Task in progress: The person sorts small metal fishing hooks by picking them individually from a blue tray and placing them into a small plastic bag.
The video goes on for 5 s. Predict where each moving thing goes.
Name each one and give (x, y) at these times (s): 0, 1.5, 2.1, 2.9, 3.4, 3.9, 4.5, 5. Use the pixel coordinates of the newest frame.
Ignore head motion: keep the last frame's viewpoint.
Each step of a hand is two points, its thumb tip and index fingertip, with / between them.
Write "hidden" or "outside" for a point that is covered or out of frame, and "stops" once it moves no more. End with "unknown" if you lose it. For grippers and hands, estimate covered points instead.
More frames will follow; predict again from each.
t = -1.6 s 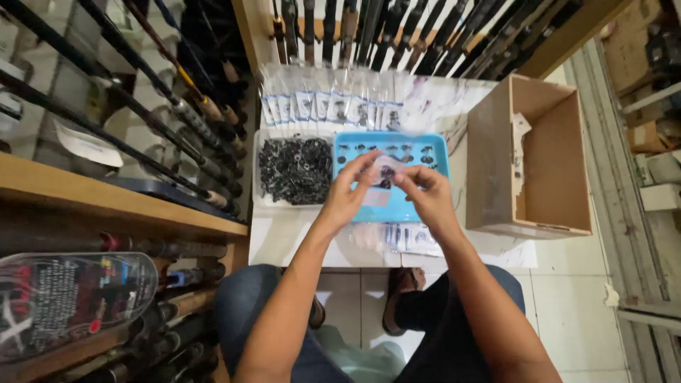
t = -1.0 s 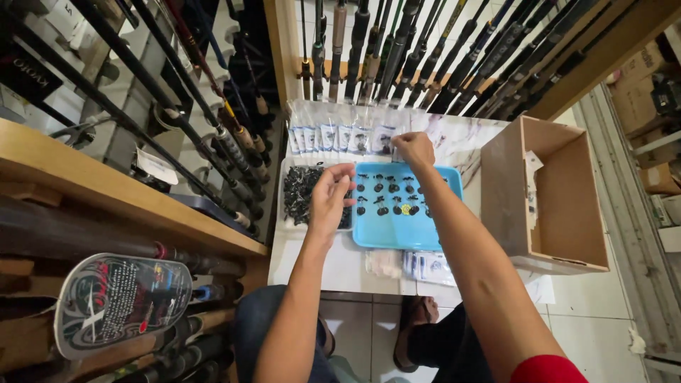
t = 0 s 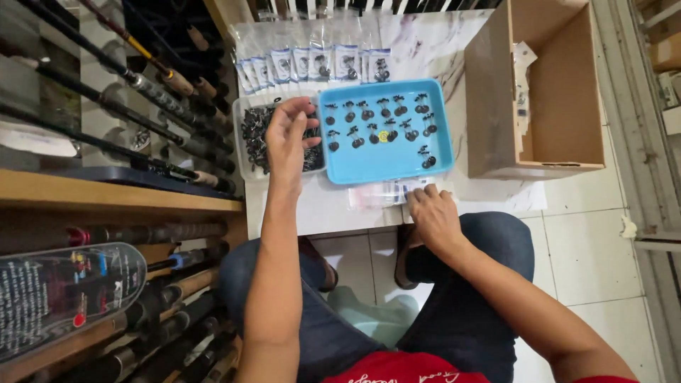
small plastic bag with blue-white label: (398, 191) (393, 194) (368, 170) (378, 157) (382, 182) (380, 172) (363, 153) (363, 148)
left hand: (301, 115)/(307, 102) (325, 120)/(330, 106) (383, 135)/(389, 157) (401, 158)/(384, 145) (382, 136)/(405, 181) (386, 143)/(400, 170) (362, 128)/(377, 148) (361, 125)/(377, 147)
right hand: (415, 211)/(412, 200) (402, 210)/(403, 203) (381, 146)/(382, 140) (396, 152)/(405, 125) (399, 152)/(399, 143) (414, 140)/(413, 139) (424, 162)/(432, 149) (426, 156)/(419, 138)

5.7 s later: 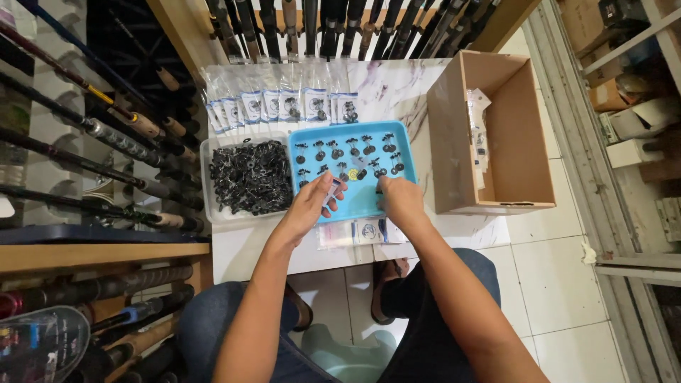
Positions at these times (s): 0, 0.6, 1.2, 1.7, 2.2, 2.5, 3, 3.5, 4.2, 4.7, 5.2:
small plastic bag with blue-white label: (331, 193) (332, 199) (344, 210) (346, 215) (345, 217) (344, 219) (343, 215) (342, 213) (335, 201) (331, 198) (336, 201)
small cluster of black metal hooks: (380, 188) (375, 196) (373, 190) (359, 209) (364, 205) (358, 210) (353, 199) (343, 208) hidden hidden hidden
left hand: (328, 173)/(343, 191) (328, 171)/(352, 196) (347, 185)/(363, 218) (352, 186)/(367, 221) (353, 190)/(365, 227) (353, 188)/(365, 227) (351, 182)/(366, 220) (346, 179)/(364, 215) (334, 173)/(351, 203) (328, 170)/(348, 200) (333, 174)/(352, 204)
right hand: (383, 204)/(384, 191) (376, 195)/(380, 188) (381, 187)/(378, 176) (369, 204)/(362, 174) (377, 196)/(369, 159) (371, 203)/(363, 164) (367, 190)/(362, 159) (372, 181)/(353, 159) (399, 160)/(393, 155) (399, 201)/(398, 177) (378, 183)/(378, 179)

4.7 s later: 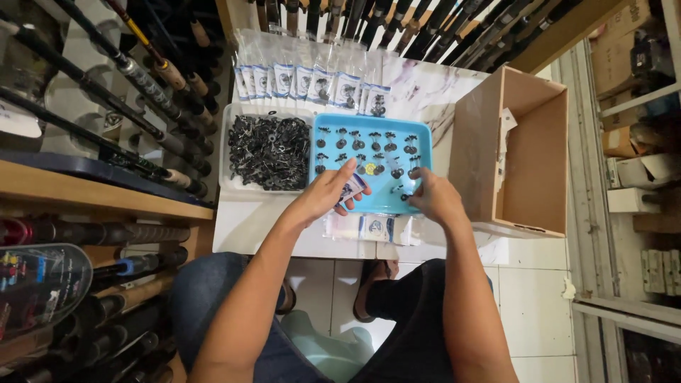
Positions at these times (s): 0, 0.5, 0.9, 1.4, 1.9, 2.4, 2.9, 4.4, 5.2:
small plastic bag with blue-white label: (350, 187) (354, 192) (357, 204) (358, 204) (356, 204) (355, 207) (355, 208) (351, 195) (352, 192)
small cluster of black metal hooks: (402, 194) (395, 186) (397, 180) (386, 192) (386, 191) (376, 195) (357, 210) hidden hidden
left hand: (354, 159)/(366, 193) (358, 163)/(368, 197) (371, 176)/(373, 214) (373, 176)/(376, 213) (372, 175)/(374, 214) (373, 175)/(375, 220) (370, 178)/(374, 218) (359, 166)/(367, 201) (358, 162)/(368, 198)
right hand: (410, 203)/(413, 180) (399, 181)/(399, 178) (402, 182)/(402, 173) (397, 193)/(395, 178) (406, 183)/(401, 176) (393, 192)/(399, 167) (387, 205)/(376, 177) (400, 182)/(401, 143) (407, 170)/(398, 161)

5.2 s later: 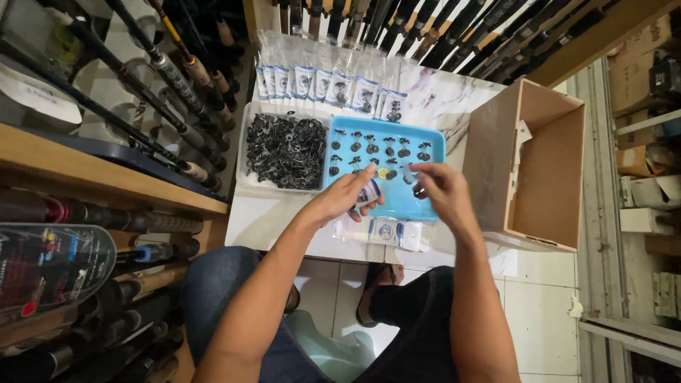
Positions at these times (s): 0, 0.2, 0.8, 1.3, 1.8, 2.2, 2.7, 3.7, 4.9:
small plastic bag with blue-white label: (366, 195) (369, 201) (369, 206) (367, 208) (366, 207) (363, 205) (364, 205) (363, 203) (380, 181)
left hand: (374, 166)/(381, 202) (383, 176)/(383, 213) (386, 173)/(388, 212) (384, 174)/(386, 217) (382, 173)/(386, 214) (378, 170)/(385, 210) (381, 169)/(386, 207) (379, 170)/(381, 208) (386, 177)/(385, 161)
right hand: (422, 176)/(412, 167) (431, 175)/(431, 164) (396, 196)/(399, 170) (400, 192)/(403, 165) (389, 200)/(389, 167) (407, 200)/(393, 158) (390, 207)/(388, 158) (379, 207)/(375, 168) (375, 184)/(378, 181)

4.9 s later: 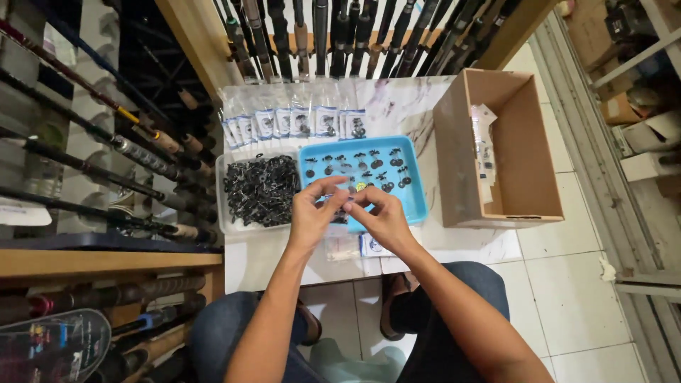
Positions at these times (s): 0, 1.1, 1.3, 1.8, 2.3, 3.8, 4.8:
small plastic bag with blue-white label: (343, 200) (360, 120) (356, 125) stops
small plastic bag with blue-white label: hidden (369, 249) (369, 249) (369, 249) (370, 247) (344, 224) (333, 214)
left hand: (349, 194)/(347, 179) (234, 170)/(239, 160) (235, 169)/(240, 159) (258, 173)/(264, 164) (264, 171)/(269, 162) (356, 219)/(355, 206) (341, 191)/(359, 214)
right hand: (342, 203)/(346, 199) (351, 112)/(353, 100) (360, 126)/(356, 114) (388, 256)/(384, 245) (381, 254)/(386, 256) (374, 203)/(372, 182) (377, 193)/(368, 192)

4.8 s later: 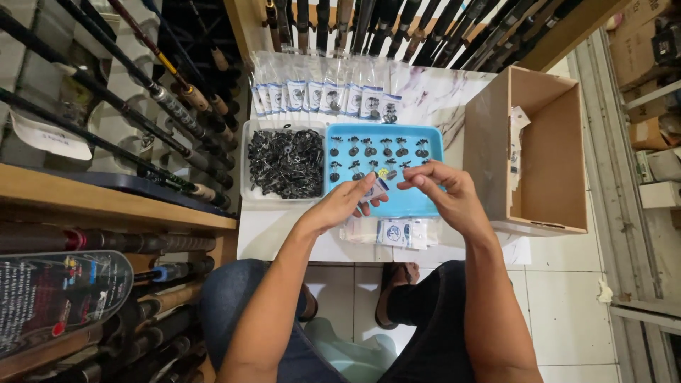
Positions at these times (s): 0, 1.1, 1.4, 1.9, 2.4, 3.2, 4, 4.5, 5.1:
small plastic bag with blue-white label: (371, 193) (294, 155) (298, 153) (317, 157) (331, 164) (366, 183) (365, 186) (381, 203) (376, 201)
small cluster of black metal hooks: (334, 172) (336, 174) (356, 201) (360, 202) (365, 206) (365, 206) (365, 206) (398, 204) (380, 205)
left hand: (373, 172)/(384, 199) (295, 136)/(326, 153) (300, 138)/(328, 157) (316, 142)/(338, 165) (323, 146)/(347, 169) (365, 163)/(373, 172) (360, 162)/(379, 187) (378, 183)/(390, 215) (380, 182)/(388, 209)
right hand: (412, 178)/(402, 177) (336, 182)/(337, 180) (359, 209)/(359, 210) (365, 209)/(371, 205) (375, 199)/(368, 180) (380, 174)/(380, 169) (406, 174)/(403, 163) (422, 204)/(416, 171) (402, 200)/(396, 160)

